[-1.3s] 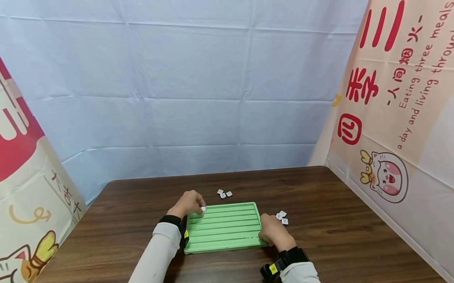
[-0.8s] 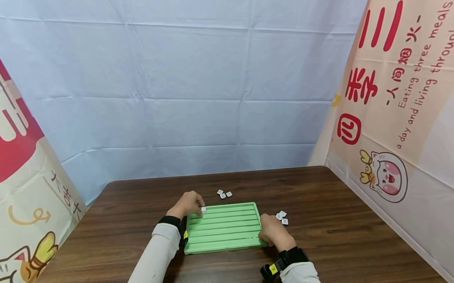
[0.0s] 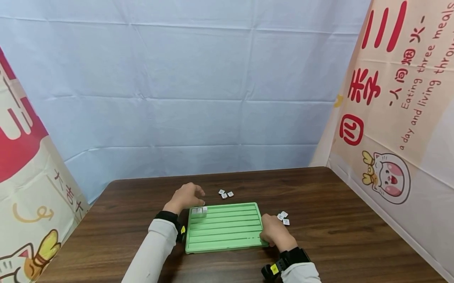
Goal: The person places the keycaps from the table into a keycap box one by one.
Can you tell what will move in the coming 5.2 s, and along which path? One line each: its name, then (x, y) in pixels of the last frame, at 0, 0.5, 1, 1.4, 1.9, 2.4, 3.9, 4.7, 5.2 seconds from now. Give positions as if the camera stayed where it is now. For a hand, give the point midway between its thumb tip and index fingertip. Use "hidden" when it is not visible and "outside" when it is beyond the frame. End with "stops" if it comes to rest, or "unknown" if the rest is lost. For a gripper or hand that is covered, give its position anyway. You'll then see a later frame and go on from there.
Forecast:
left hand: (210, 200) (206, 203) (193, 211) (185, 216) (180, 219) (177, 220) (181, 206) (188, 207) (189, 208)

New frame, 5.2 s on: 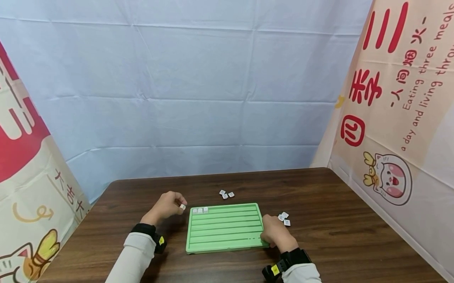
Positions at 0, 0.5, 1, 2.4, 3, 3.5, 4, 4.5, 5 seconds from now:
small white keycap: (183, 207) (185, 206) (185, 205) (193, 205) (204, 204) (209, 205) (212, 208) stops
left hand: (190, 208) (193, 208) (193, 205) (200, 206) (211, 206) (216, 207) (218, 210) stops

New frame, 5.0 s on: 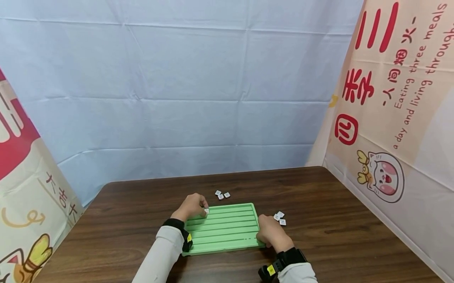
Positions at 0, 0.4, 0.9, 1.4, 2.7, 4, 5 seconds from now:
left hand: (213, 213) (213, 212) (213, 208) (214, 198) (224, 193) (221, 197) (220, 187)

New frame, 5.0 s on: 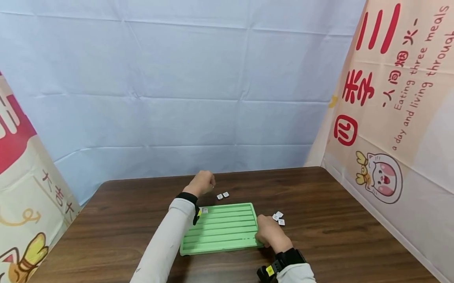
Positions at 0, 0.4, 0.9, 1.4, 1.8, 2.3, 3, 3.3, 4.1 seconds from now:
small white keycap: hidden hidden (211, 193) (213, 196) (213, 199) (213, 200) (211, 200) (211, 201) (210, 207)
left hand: (219, 185) (221, 186) (219, 194) (220, 198) (221, 199) (220, 202) (218, 200) (218, 201) (216, 208)

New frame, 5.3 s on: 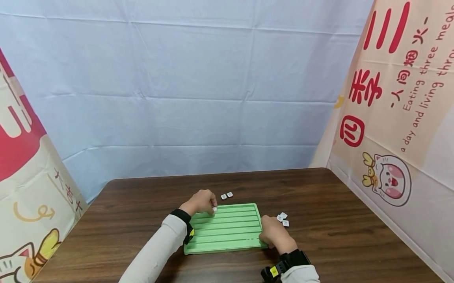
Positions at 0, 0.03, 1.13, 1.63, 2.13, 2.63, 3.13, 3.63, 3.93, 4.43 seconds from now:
left hand: (220, 210) (220, 210) (225, 199) (231, 196) (232, 195) (236, 197) (235, 199) (234, 197) (231, 198) (230, 196)

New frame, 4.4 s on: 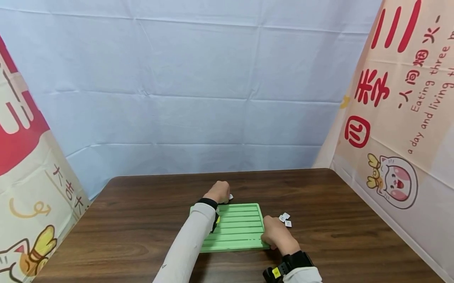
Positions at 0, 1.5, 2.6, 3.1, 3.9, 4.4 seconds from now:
left hand: (232, 195) (227, 190) (225, 197) (227, 199) (229, 204) (226, 205)

